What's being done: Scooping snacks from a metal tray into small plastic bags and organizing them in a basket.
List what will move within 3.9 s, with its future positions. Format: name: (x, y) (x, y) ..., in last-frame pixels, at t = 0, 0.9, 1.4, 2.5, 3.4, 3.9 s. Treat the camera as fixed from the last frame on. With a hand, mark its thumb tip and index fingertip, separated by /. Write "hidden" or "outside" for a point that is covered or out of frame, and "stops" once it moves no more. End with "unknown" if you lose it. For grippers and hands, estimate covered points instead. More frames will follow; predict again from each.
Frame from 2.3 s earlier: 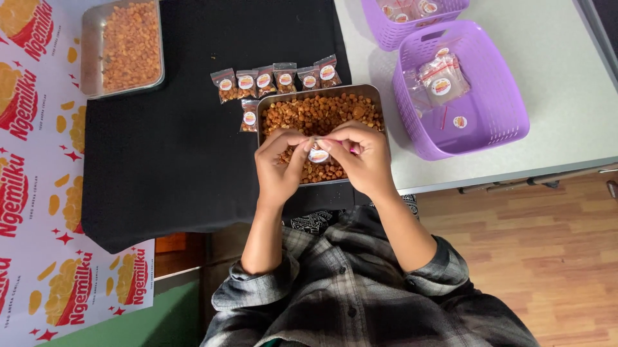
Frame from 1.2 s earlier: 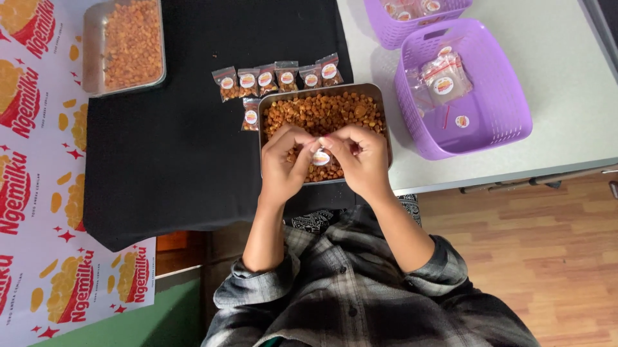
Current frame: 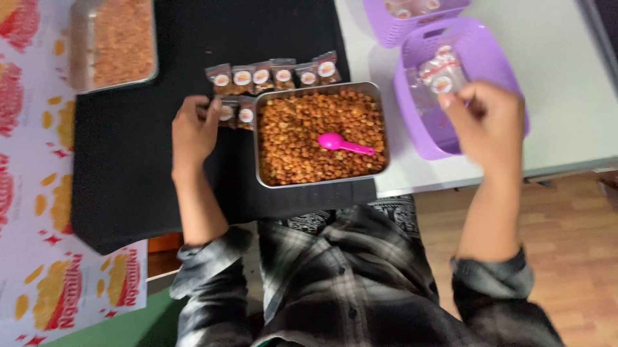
small zip bag with round sticker: hidden (451, 73) (326, 160) (283, 150) (272, 162) (280, 168)
left hand: (216, 104)/(207, 101) (235, 118)/(228, 114) (311, 154)/(325, 141) (290, 158)/(290, 143) (262, 151)/(278, 142) (270, 153)/(285, 155)
right hand: (446, 97)/(460, 119) (466, 65)/(471, 62) (329, 158)/(336, 155) (354, 157)/(359, 147) (341, 139)/(345, 139) (350, 132)/(348, 134)

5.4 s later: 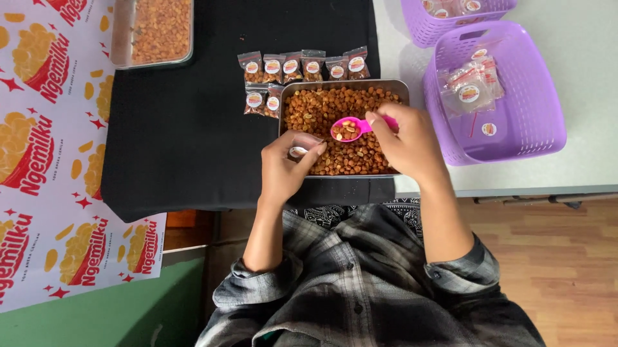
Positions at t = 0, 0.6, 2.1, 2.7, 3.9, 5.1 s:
small zip bag with round sticker: (298, 152) (309, 151) (272, 102) (306, 109) (328, 116) (323, 123)
pink plastic spoon: (360, 126) (350, 127) (369, 130) (370, 112) (335, 98) (333, 111)
left hand: (327, 146)/(321, 143) (327, 153)/(318, 155) (288, 108)/(290, 103) (326, 110)/(319, 101) (348, 128)/(328, 112) (349, 125)/(333, 109)
right hand: (376, 114)/(371, 136) (360, 112)/(358, 129) (369, 129)/(377, 135) (386, 101)/(384, 123) (343, 85)/(355, 95) (341, 105)/(352, 114)

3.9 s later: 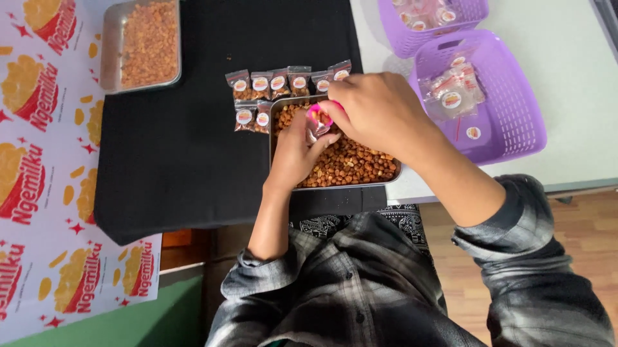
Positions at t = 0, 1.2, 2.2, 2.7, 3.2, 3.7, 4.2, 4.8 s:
small zip bag with round sticker: (317, 129) (312, 136) (321, 154) (304, 148) (322, 160) (304, 154) (310, 155) (315, 158)
pink plastic spoon: (322, 113) (320, 125) (368, 156) (352, 145) (361, 139) (339, 147) (361, 145) (335, 140)
left hand: (337, 140)/(316, 125) (337, 137)/(320, 123) (314, 139)/(321, 131) (312, 146)/(305, 132) (338, 166)/(329, 145) (318, 152)/(313, 139) (325, 156)/(321, 141) (334, 160)/(325, 141)
right hand: (328, 100)/(340, 109) (327, 119)/(339, 127) (373, 156)/(379, 155) (354, 145)/(356, 148) (368, 134)/(363, 146) (342, 143)/(350, 163) (369, 140)/(368, 160) (340, 135)/(348, 147)

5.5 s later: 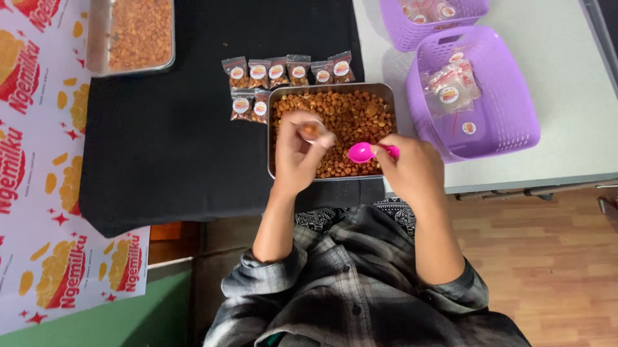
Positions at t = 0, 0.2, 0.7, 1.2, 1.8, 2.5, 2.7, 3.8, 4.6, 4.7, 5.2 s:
small zip bag with round sticker: (310, 132) (316, 130) (336, 144) (335, 154) (337, 155) (223, 86) (216, 60) (226, 68) (219, 71) stops
pink plastic spoon: (372, 152) (371, 153) (383, 144) stops
left hand: (327, 133)/(317, 120) (335, 132)/(320, 119) (347, 150)/(341, 136) (336, 136)/(338, 141) (336, 142)/(338, 142) (199, 72)/(204, 84) (187, 39)/(195, 57) (219, 67)/(205, 68) (213, 73)/(210, 74) (205, 73)/(207, 71) (322, 123)/(328, 123)
right hand: (374, 149)/(378, 154) (379, 152)/(381, 148) (349, 130)/(346, 134) (343, 141)/(341, 139) (341, 147)/(340, 146) (359, 140)/(364, 142) (356, 139)/(360, 148) (471, 60)/(471, 60) (467, 70)/(498, 81) (474, 63)/(505, 81) (483, 74)/(480, 70)

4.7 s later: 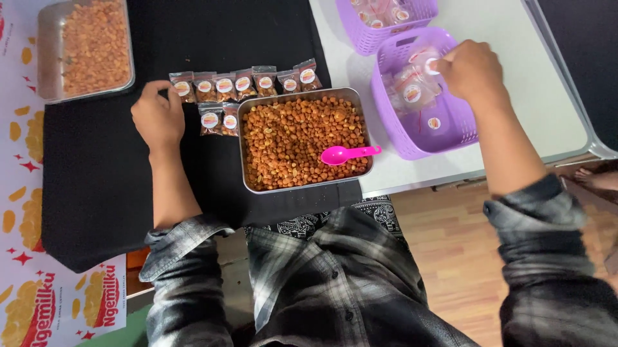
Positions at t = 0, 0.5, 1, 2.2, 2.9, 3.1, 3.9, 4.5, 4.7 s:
small zip bag with round sticker: (432, 67) (426, 76) (322, 172) (297, 175) (307, 170) (305, 175) (276, 159) stops
pink plastic spoon: (348, 153) (348, 153) (348, 153) (348, 153) (348, 153) (348, 153) (341, 156) (307, 155) (311, 154)
left hand: (169, 91)/(171, 89) (290, 132)/(296, 131) (320, 157)/(340, 140) (314, 180)/(310, 142) (317, 174)/(311, 152) (317, 173)/(307, 166) (285, 159)/(280, 139) (284, 161)/(280, 144) (286, 162)/(281, 146)
right hand: (431, 62)/(460, 77) (440, 72)/(437, 68) (321, 168)/(321, 183) (308, 169)/(305, 167) (312, 162)/(316, 179) (313, 174)/(316, 182) (349, 157)/(352, 159) (317, 154)/(324, 161) (321, 148)/(325, 156)

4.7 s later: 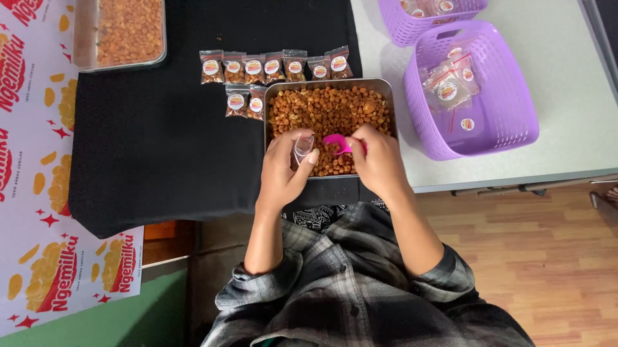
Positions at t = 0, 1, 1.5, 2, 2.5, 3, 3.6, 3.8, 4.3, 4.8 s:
small zip bag with round sticker: (303, 149) (312, 157) (307, 149) (310, 152) (310, 155) (310, 150) (306, 148) (291, 157) (306, 147) (310, 149)
pink plastic spoon: (345, 145) (325, 145) (347, 144) (355, 140) (342, 145) (316, 137) (336, 128) (365, 131) (348, 139) (353, 136)
left hand: (314, 151)/(310, 133) (329, 159)/(317, 145) (322, 147)/(315, 137) (327, 158)/(315, 139) (329, 163)/(318, 141) (328, 156)/(314, 135) (321, 152)/(309, 138) (310, 154)/(295, 145) (325, 148)/(314, 133) (326, 153)/(313, 138)
right hand: (349, 140)/(352, 148) (328, 141)/(329, 145) (345, 138)/(351, 141) (362, 127)/(357, 135) (346, 134)/(345, 136) (323, 144)/(319, 147) (348, 134)/(345, 135) (365, 121)/(370, 122) (346, 130)/(346, 139) (356, 124)/(353, 132)

